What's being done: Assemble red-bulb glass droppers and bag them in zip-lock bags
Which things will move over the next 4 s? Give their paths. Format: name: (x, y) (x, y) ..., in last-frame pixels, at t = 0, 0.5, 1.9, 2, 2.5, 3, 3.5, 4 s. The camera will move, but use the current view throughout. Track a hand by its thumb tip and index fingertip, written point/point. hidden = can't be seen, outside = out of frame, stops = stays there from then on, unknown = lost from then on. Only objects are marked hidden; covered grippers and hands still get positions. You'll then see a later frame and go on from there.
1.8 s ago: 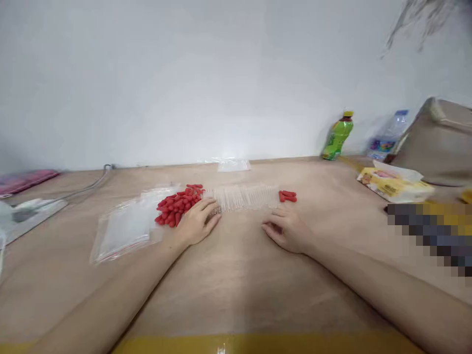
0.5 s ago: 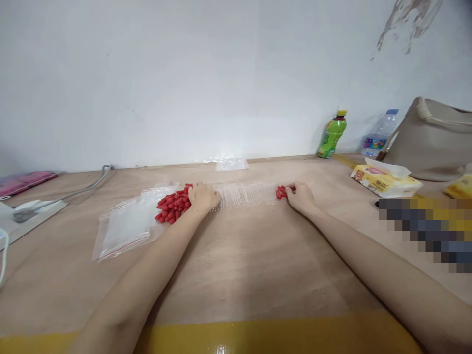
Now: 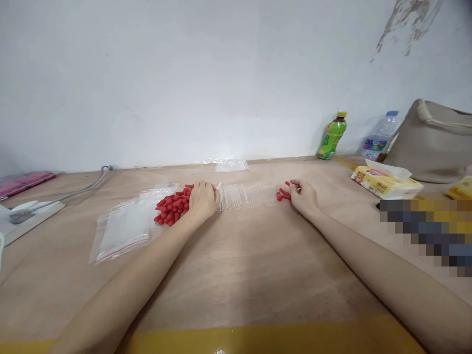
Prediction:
red rubber bulb: (289, 184) (246, 202) (245, 215) stops
clear glass dropper tube: (219, 186) (228, 209) (235, 216) stops
left hand: (216, 189)/(213, 192) (220, 213)/(228, 210) (228, 219)/(234, 218) (229, 220)/(235, 219) (228, 220)/(237, 218) stops
right hand: (292, 184)/(289, 183) (251, 204)/(243, 204) (243, 218)/(240, 219) (244, 219)/(240, 220) (244, 223)/(244, 225) (244, 220)/(244, 220) (245, 220)/(247, 223) (243, 220)/(236, 222)

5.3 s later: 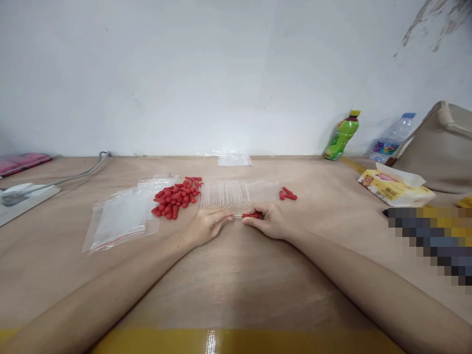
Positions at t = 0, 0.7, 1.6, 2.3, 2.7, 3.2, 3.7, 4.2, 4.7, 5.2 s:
red rubber bulb: (250, 215) (249, 213) (248, 213) (252, 202) (301, 174) (287, 183) stops
clear glass dropper tube: (236, 216) (236, 215) (234, 214) (237, 208) (303, 187) (296, 195) stops
red rubber bulb: (293, 197) (293, 197) (293, 197) (293, 197) (293, 197) (293, 197) (293, 197) (290, 201) (290, 200) (273, 193)
clear glass dropper tube: hidden hidden hidden hidden hidden hidden hidden hidden (254, 196) (243, 217)
left hand: (230, 219)/(237, 215) (230, 219)/(236, 215) (231, 218)/(237, 212) (233, 216)/(237, 202) (230, 213)/(234, 200) (231, 214)/(234, 203) (230, 213)/(232, 204) (244, 189)/(240, 189) (250, 191)/(245, 189) (230, 218)/(236, 218)
right hand: (245, 220)/(243, 219) (244, 218)/(242, 218) (243, 218)/(241, 215) (247, 205)/(245, 199) (293, 170)/(297, 171) (287, 180)/(292, 184) (292, 187)/(299, 191) (285, 197)/(292, 199) (286, 194)/(291, 199) (272, 192)/(276, 191)

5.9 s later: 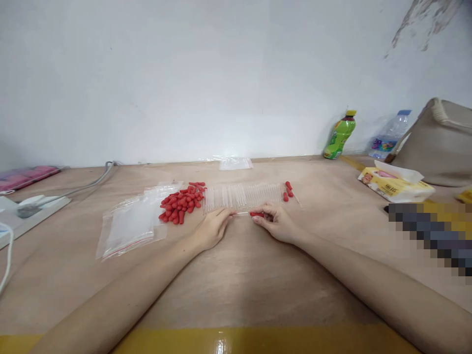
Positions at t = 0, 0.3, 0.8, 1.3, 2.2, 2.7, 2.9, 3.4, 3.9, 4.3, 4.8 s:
red rubber bulb: (256, 213) (256, 216) (256, 220) (256, 217) (261, 207) (301, 178) (296, 179) (295, 184) stops
clear glass dropper tube: (241, 213) (242, 217) (243, 220) (241, 218) (246, 213) (301, 194) (298, 193) (298, 194) stops
red rubber bulb: (290, 194) (290, 194) (290, 194) (290, 194) (290, 194) (290, 194) (290, 194) (290, 194) (290, 191) (262, 208) (260, 211)
left hand: (229, 218)/(237, 216) (231, 219)/(241, 215) (228, 221)/(244, 218) (233, 220)/(236, 215) (238, 221)/(242, 209) (238, 222)/(242, 211) (237, 223)/(242, 213) (238, 223)/(242, 215) (236, 221)/(239, 215) (227, 196)/(224, 196) (230, 191)/(226, 193)
right hand: (254, 217)/(249, 215) (250, 222)/(249, 222) (251, 225)/(248, 225) (251, 222)/(248, 218) (253, 211)/(251, 202) (294, 177)/(294, 179) (289, 181)/(291, 182) (289, 187)/(287, 186) (287, 188)/(291, 185) (261, 210)/(260, 206) (258, 214)/(257, 215)

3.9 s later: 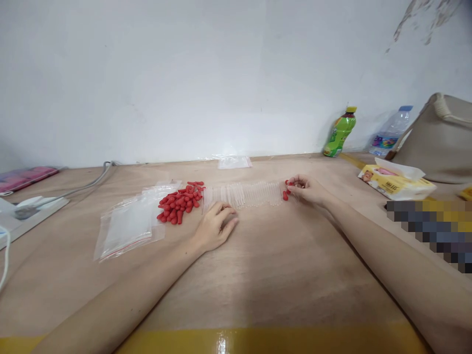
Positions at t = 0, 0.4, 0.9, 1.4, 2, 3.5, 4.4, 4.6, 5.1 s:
red rubber bulb: (289, 190) (261, 207) (260, 211) (265, 202) (255, 213) (257, 216) (263, 203) (284, 173) (286, 181)
clear glass dropper tube: hidden hidden (232, 197) (236, 213) (240, 213) (242, 216) (246, 211) (274, 192) (290, 194)
left hand: (235, 220)/(238, 215) (226, 195)/(223, 195) (230, 190)/(225, 192) (226, 216)/(231, 213) (228, 218)/(236, 215) (233, 218)/(236, 217) (238, 222)/(241, 208) (237, 220)/(239, 202) (237, 222)/(237, 203)
right hand: (286, 186)/(290, 184) (260, 209)/(259, 205) (257, 214)/(256, 214) (260, 207)/(259, 201) (254, 216)/(248, 215) (254, 220)/(251, 219) (256, 205)/(257, 197) (283, 164)/(284, 168) (281, 178)/(284, 179)

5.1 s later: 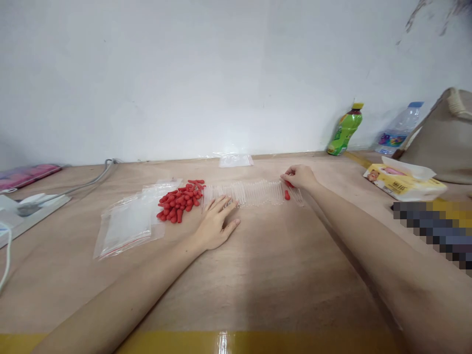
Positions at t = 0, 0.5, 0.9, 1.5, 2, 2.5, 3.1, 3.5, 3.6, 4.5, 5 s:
red rubber bulb: (287, 195) (288, 191) (286, 191) (269, 207) (264, 206) (255, 218) (255, 219) (255, 218) (260, 213) (259, 212) (303, 162)
clear glass dropper tube: hidden hidden hidden (224, 195) (234, 203) (242, 216) (244, 220) (244, 219) (246, 214) (243, 213) (302, 177)
left hand: (237, 221)/(238, 202) (237, 221)/(238, 203) (229, 208)/(226, 203) (222, 190)/(213, 191) (237, 209)/(234, 210) (236, 221)/(244, 215) (239, 223)/(247, 219) (240, 223)/(246, 217) (237, 220)/(241, 213) (237, 218)/(240, 217) (239, 221)/(242, 211)
right hand: (283, 176)/(286, 177) (283, 192)/(287, 196) (282, 196)/(283, 190) (265, 210)/(263, 207) (262, 211)/(255, 206) (253, 223)/(242, 216) (254, 223)/(247, 222) (255, 222)/(249, 221) (257, 217)/(252, 215) (255, 217)/(251, 216) (297, 155)/(295, 160)

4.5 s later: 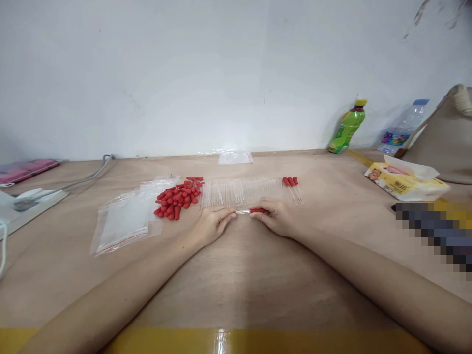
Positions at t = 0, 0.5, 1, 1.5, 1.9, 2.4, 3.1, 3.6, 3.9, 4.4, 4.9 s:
red rubber bulb: (257, 210) (303, 160) (290, 175) stops
clear glass dropper tube: (242, 211) (302, 175) (296, 190) stops
clear glass dropper tube: hidden hidden hidden hidden (281, 191) (259, 197) (257, 204) (254, 205) (244, 213) (243, 214) (244, 221)
red rubber bulb: hidden hidden hidden hidden hidden hidden hidden (221, 204) (233, 215) (231, 213) (231, 221)
left hand: (235, 216)/(239, 214) (238, 219)/(241, 209) (237, 218)/(241, 214) (238, 218)/(241, 215) (238, 218)/(242, 215) (213, 197)/(213, 195) (200, 188)/(202, 190) (220, 206)/(223, 203) (233, 217)/(236, 216) (233, 217)/(234, 217) (235, 221)/(237, 223)
right hand: (253, 215)/(249, 214) (298, 152)/(296, 157) (287, 174)/(287, 171) (281, 187)/(285, 189) (282, 188)/(285, 191) (265, 203)/(266, 205) (264, 209)/(257, 204) (263, 210)/(259, 210) (255, 218)/(251, 216) (255, 220)/(250, 219) (254, 222)/(249, 225)

